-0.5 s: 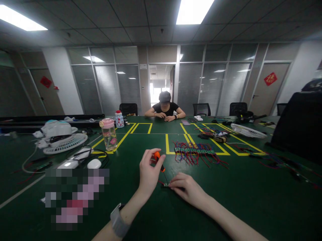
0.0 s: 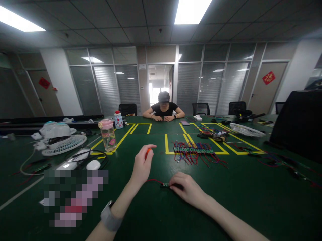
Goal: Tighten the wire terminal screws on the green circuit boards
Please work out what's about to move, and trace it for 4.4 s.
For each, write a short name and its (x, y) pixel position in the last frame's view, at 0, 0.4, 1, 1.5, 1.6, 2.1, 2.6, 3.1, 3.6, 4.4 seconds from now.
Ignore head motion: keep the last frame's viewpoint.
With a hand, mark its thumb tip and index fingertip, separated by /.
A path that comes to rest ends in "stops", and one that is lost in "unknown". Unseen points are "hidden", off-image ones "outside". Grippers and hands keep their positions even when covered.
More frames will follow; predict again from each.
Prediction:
orange and black screwdriver: (147, 155) (155, 179) (159, 180) (145, 156) (145, 156) (145, 156) (147, 156) (148, 157) stops
green circuit board with wires: (166, 185) (165, 185) (167, 184) (165, 185) (165, 185) (170, 184) (222, 181) (236, 181) (237, 184) (235, 184)
left hand: (152, 150)/(157, 148) (160, 191)/(163, 183) (162, 189)/(166, 185) (157, 154)/(155, 150) (156, 154)/(155, 150) (157, 154)/(155, 150) (159, 156)/(157, 151) (159, 156)/(158, 152) (159, 157)/(158, 153) (160, 158)/(160, 154)
right hand: (173, 187)/(169, 188) (171, 187)/(168, 189) (173, 184)/(171, 187) (169, 185)/(169, 186) (169, 184)/(170, 185) (175, 183)/(175, 186) (224, 180)/(227, 184) (239, 183)/(240, 184) (242, 188)/(241, 188) (241, 188)/(239, 187)

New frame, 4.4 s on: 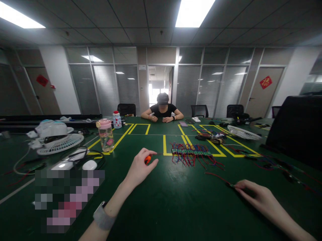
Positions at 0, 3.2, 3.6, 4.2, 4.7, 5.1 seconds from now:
green circuit board with wires: (231, 186) hidden (211, 155) stops
green circuit board with wires: (173, 151) (173, 151) (173, 151) (172, 151) (163, 162) (156, 190)
left hand: (158, 159)/(157, 155) (160, 162)/(160, 159) (157, 160)/(159, 159) (156, 161)/(159, 160) (155, 158)/(158, 151) (150, 150)/(148, 146)

